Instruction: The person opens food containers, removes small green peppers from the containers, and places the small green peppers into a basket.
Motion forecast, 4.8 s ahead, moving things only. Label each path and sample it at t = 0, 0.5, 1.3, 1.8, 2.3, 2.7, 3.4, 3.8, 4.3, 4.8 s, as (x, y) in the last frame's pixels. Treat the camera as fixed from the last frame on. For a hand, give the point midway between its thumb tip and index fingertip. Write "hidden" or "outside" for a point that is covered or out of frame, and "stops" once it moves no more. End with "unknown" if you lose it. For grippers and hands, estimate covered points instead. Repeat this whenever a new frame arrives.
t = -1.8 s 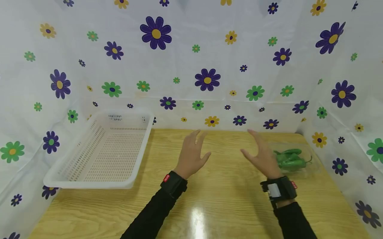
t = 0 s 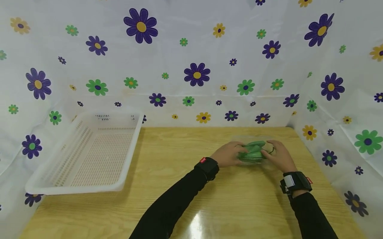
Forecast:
clear plastic clamshell container: (254, 152) (222, 153) (198, 160) (196, 160) (196, 159) (193, 159) (196, 159) stops
left hand: (236, 156) (205, 158) (179, 165) (176, 167) (176, 166) (168, 170) (166, 169) (168, 170) (168, 169) (169, 166)
right hand: (253, 144) (226, 148) (203, 155) (200, 156) (203, 155) (194, 159) (169, 171) stops

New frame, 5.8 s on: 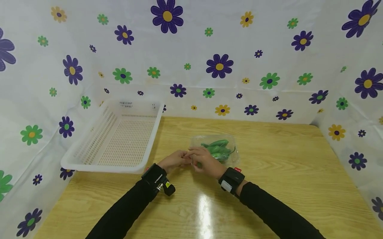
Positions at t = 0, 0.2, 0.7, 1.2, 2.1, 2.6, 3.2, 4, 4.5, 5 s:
left hand: (187, 158) (187, 159) (187, 159) (187, 159) (190, 158) (190, 157) (190, 157) (189, 156) (193, 149) (197, 156)
right hand: (189, 163) (189, 164) (190, 164) (185, 159) (186, 160) (187, 161) (186, 159) (210, 154) stops

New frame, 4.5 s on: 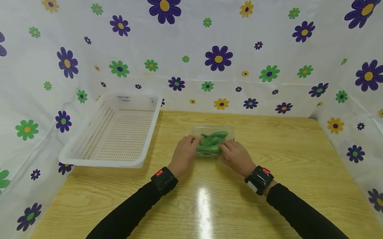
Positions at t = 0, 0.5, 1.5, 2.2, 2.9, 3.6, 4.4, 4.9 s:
left hand: (191, 144) (196, 151) (198, 153) stops
right hand: (213, 149) (211, 150) (212, 152) (211, 150) (212, 152) (215, 153) (218, 148) (221, 148)

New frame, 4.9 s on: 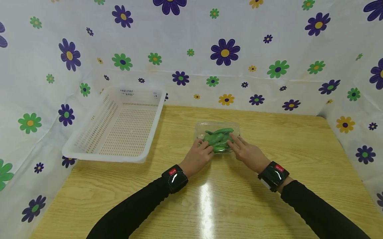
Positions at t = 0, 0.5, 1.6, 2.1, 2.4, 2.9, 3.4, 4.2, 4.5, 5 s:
clear plastic clamshell container: (218, 137) (219, 139) (218, 137) (217, 140) (217, 147) (213, 151) stops
small green pepper: (215, 139) (215, 139) (215, 139) (215, 139) (215, 139) (215, 139) (214, 157) (218, 156) (217, 155) (202, 137)
left hand: (204, 150) (204, 150) (195, 151) (195, 155) (192, 164) (201, 152) (206, 152) (209, 154) (209, 153) (196, 135)
right hand: (224, 145) (225, 141) (226, 142) (224, 158) (225, 167) (221, 172) stops

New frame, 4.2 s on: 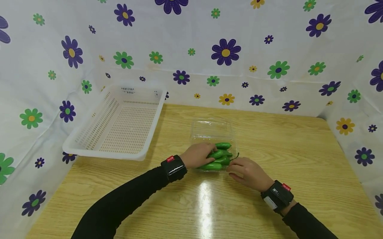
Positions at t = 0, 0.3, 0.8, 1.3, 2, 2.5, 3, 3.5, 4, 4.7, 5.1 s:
small green pepper: (216, 155) (215, 153) (200, 134) (166, 104) (140, 102) (143, 111) (145, 115) (145, 116) (140, 117) stops
left hand: (208, 153) (209, 152) (195, 134) (164, 107) (138, 106) (140, 113) (142, 117) (142, 117) (141, 113) (175, 128) (194, 150)

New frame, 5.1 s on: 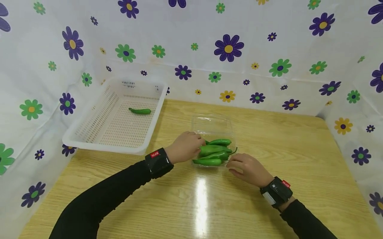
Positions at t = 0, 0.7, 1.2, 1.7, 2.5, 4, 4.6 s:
small green pepper: (208, 162) (212, 162) (213, 162) (212, 162) (205, 142) (141, 109) (142, 119)
left hand: (195, 146) (204, 160) (203, 161) (204, 162) (197, 141) (137, 111) (139, 119)

